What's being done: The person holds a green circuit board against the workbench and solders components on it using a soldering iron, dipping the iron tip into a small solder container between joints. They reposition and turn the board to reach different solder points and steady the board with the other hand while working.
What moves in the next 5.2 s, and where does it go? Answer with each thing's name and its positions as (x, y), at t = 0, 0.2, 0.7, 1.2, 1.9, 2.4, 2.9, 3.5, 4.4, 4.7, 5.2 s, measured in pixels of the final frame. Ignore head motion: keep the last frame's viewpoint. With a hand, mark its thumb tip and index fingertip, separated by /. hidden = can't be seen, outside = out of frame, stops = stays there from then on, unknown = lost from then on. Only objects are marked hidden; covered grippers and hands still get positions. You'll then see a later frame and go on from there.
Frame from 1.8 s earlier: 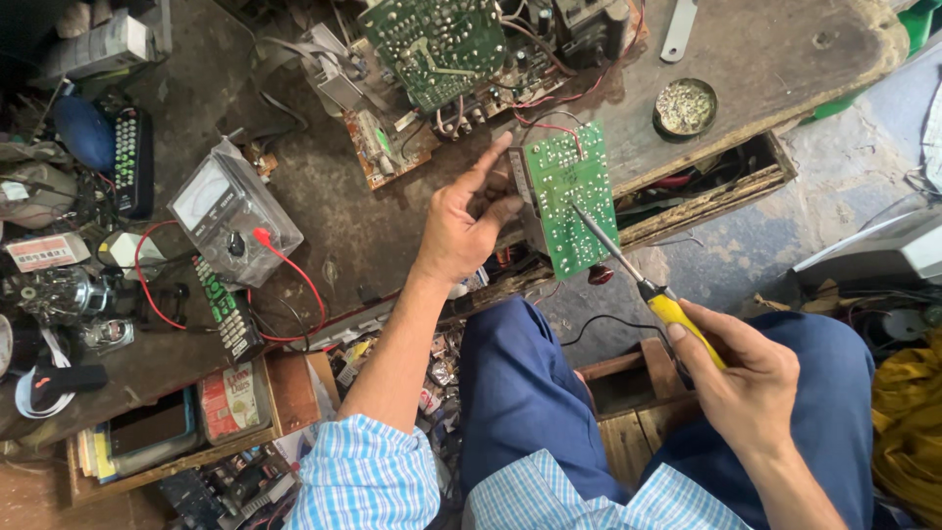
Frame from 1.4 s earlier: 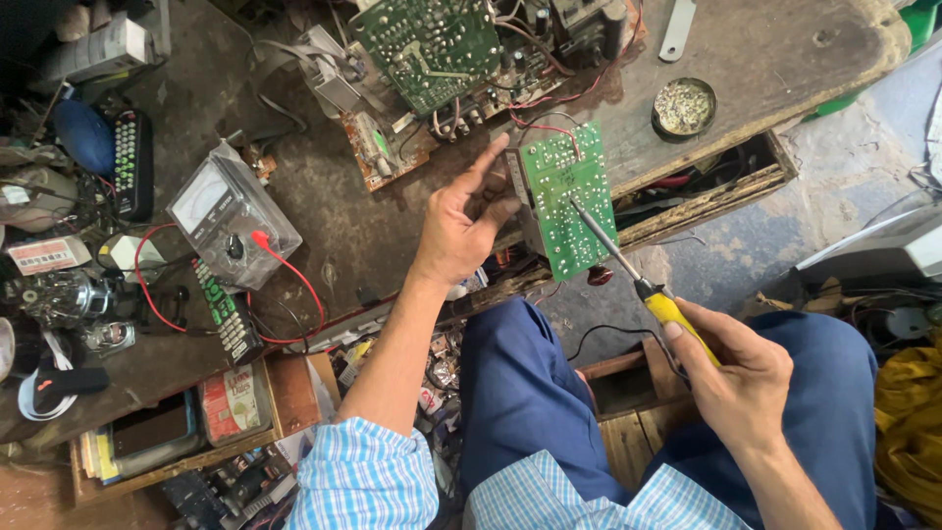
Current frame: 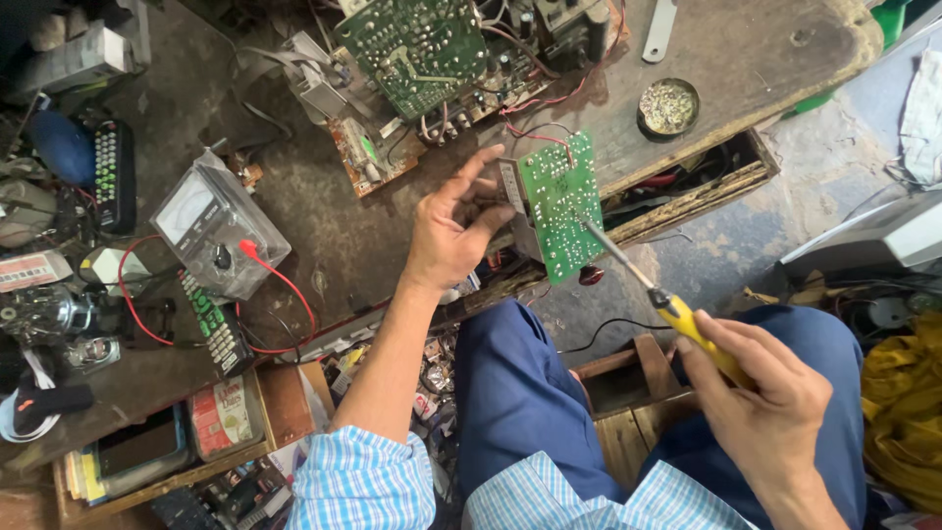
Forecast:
yellow-handled soldering iron: (667, 305) (656, 304) (653, 302) (649, 309) (648, 311) (648, 312) (649, 310) (674, 301) (674, 278) (684, 267) (684, 270)
right hand: (689, 343)/(704, 314) (675, 342)/(689, 312) (670, 342)/(681, 313) (663, 351)/(677, 320) (663, 353)/(676, 321) (660, 353)/(676, 322) (659, 351)/(675, 320) (692, 342)/(710, 311) (700, 310)/(705, 279) (717, 299)/(718, 267) (719, 305)/(721, 272)

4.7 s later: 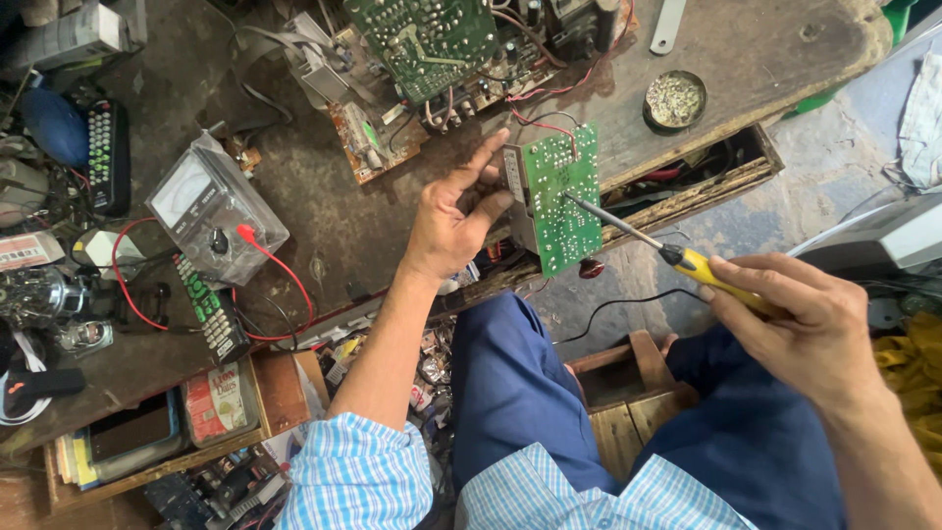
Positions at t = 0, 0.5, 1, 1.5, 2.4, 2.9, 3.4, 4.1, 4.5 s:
small green circuit board: (558, 199) (558, 198) (559, 198) (557, 196) (545, 196) (539, 200) (546, 188) (552, 181) (551, 189)
yellow-handled soldering iron: (683, 261) (683, 263) (753, 237) (777, 159) (649, 278) (643, 281) (646, 275) (661, 268) (673, 276)
left hand: (509, 203)/(502, 137) (507, 201)/(502, 138) (509, 200)/(502, 135) (501, 196)/(495, 129) (489, 191)/(483, 132) (483, 184)/(484, 135) (498, 178)/(492, 143) (513, 169)/(510, 170) (513, 169)/(514, 139)
right hand: (715, 293)/(717, 262) (717, 299)/(720, 266) (777, 270)/(790, 237) (792, 204)/(812, 171) (668, 305)/(675, 279) (666, 309)/(668, 283) (666, 301)/(670, 276) (679, 300)/(682, 275) (696, 303)/(702, 275)

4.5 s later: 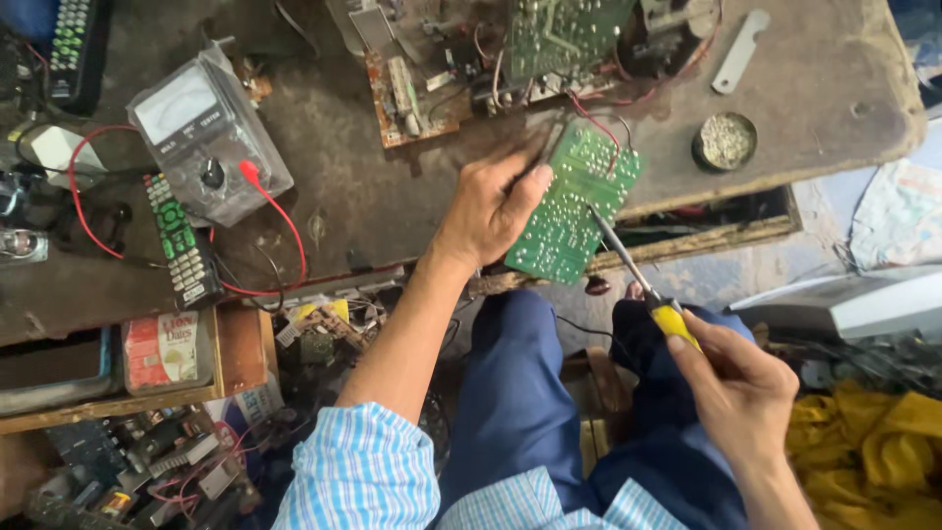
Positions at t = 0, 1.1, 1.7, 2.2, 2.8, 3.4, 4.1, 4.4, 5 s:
yellow-handled soldering iron: (662, 311) (678, 297) (825, 236) (750, 283) (684, 310) (678, 309) (720, 273) (750, 233) (763, 248)
left hand: (545, 173)/(547, 142) (526, 179)/(544, 129) (530, 189)/(545, 126) (530, 186)/(542, 131) (529, 187)/(540, 132) (535, 191)/(544, 134) stops
right hand: (679, 341)/(690, 315) (697, 332)/(706, 306) (840, 275)/(870, 247) (771, 316)/(795, 288) (703, 346)/(719, 314) (691, 337)/(705, 311) (749, 301)/(748, 277) (793, 254)/(787, 228) (804, 273)/(801, 242)

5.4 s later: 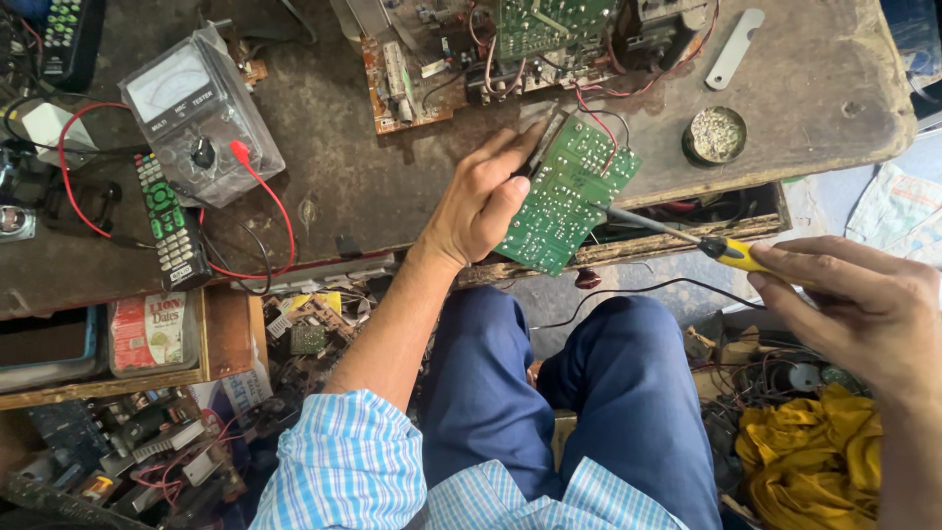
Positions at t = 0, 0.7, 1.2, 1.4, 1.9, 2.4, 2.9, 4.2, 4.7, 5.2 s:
small green circuit board: (567, 193) (568, 192) (568, 192) (567, 191) (579, 187) (579, 183) (579, 183) (577, 186) (582, 203) (582, 205)
yellow-handled soldering iron: (726, 252) (731, 254) (708, 272) (682, 294) (682, 291) (688, 294) (677, 292) (797, 223) (747, 286) (709, 335)
left hand: (523, 186)/(540, 122) (521, 190)/(538, 123) (522, 187)/(538, 122) (524, 177)/(538, 122) (539, 169)/(544, 118) (536, 161)/(546, 119) (537, 163)/(546, 112) (537, 137)/(543, 112) (542, 139)/(538, 103) (513, 172)/(566, 112)
right hand: (761, 273)/(761, 241) (766, 281)/(768, 247) (736, 307)/(742, 272) (701, 325)/(711, 297) (700, 325)/(709, 297) (702, 327)/(713, 302) (691, 326)/(702, 299) (811, 260)/(836, 237) (757, 321)/(782, 293) (714, 369)/(735, 343)

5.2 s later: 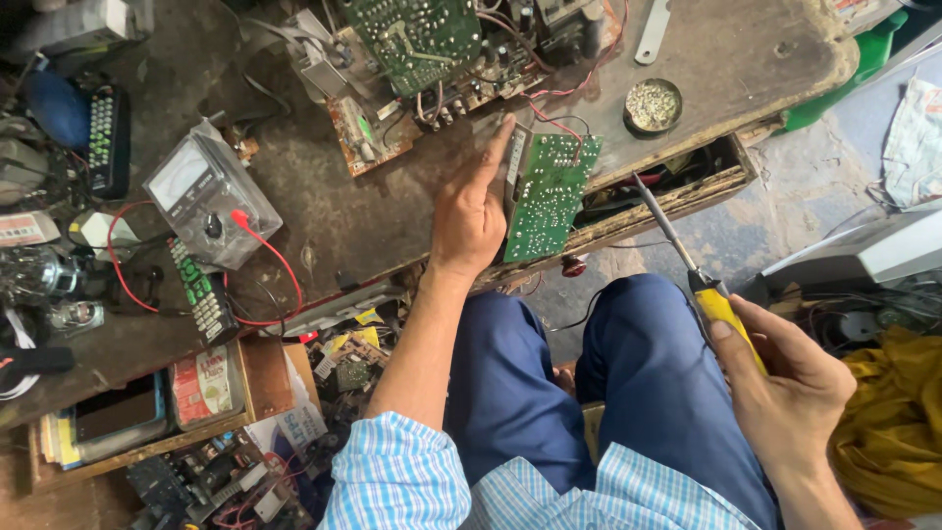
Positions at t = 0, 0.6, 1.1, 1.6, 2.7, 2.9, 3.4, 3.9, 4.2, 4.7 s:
small green circuit board: (549, 196) (536, 181) stops
yellow-handled soldering iron: (708, 296) (655, 285) (631, 269) (632, 268) (631, 269) (629, 269) (630, 271) (628, 270) (630, 268) (657, 262)
left hand: (481, 180)/(508, 116) (469, 185)/(477, 114) stops
right hand: (719, 329)/(736, 299) (669, 317)/(681, 288) (651, 300)/(660, 271) (652, 299)/(659, 272) (653, 301)/(659, 271) (652, 301)/(659, 272) (652, 303)/(657, 272) (651, 303)/(656, 272) (651, 301)/(657, 272) (677, 294)/(685, 265)

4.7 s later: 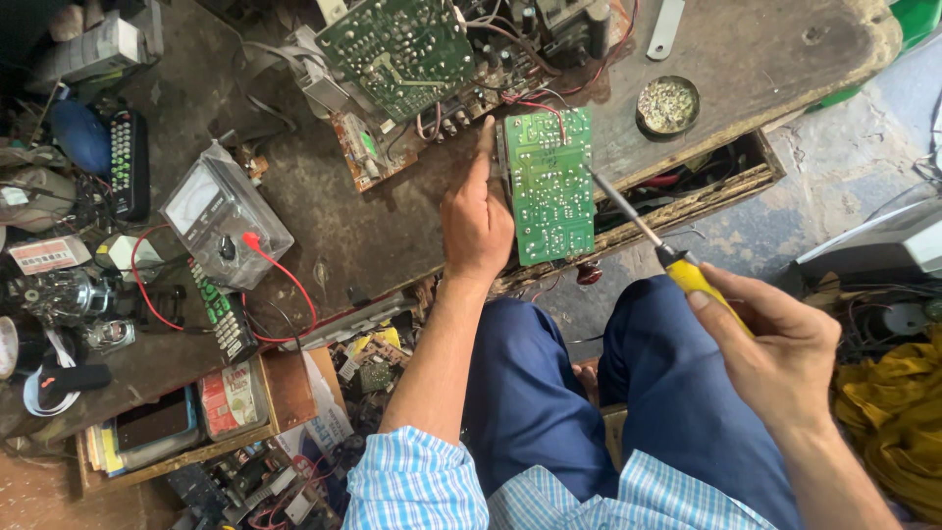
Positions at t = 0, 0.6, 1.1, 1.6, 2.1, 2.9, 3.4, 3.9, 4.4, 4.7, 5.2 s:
yellow-handled soldering iron: (677, 266) (657, 270) (655, 271) (654, 270) (650, 271) (650, 270) (723, 258) (693, 294) (658, 267) (670, 250) (671, 238)
right hand: (700, 301)/(707, 270) (677, 303)/(685, 273) (683, 304)/(679, 275) (678, 304)/(680, 274) (674, 305)/(678, 275) (674, 304)/(678, 273) (741, 293)/(752, 262) (719, 330)/(726, 296) (680, 302)/(691, 273) (692, 289)/(701, 264) (692, 276)/(699, 247)

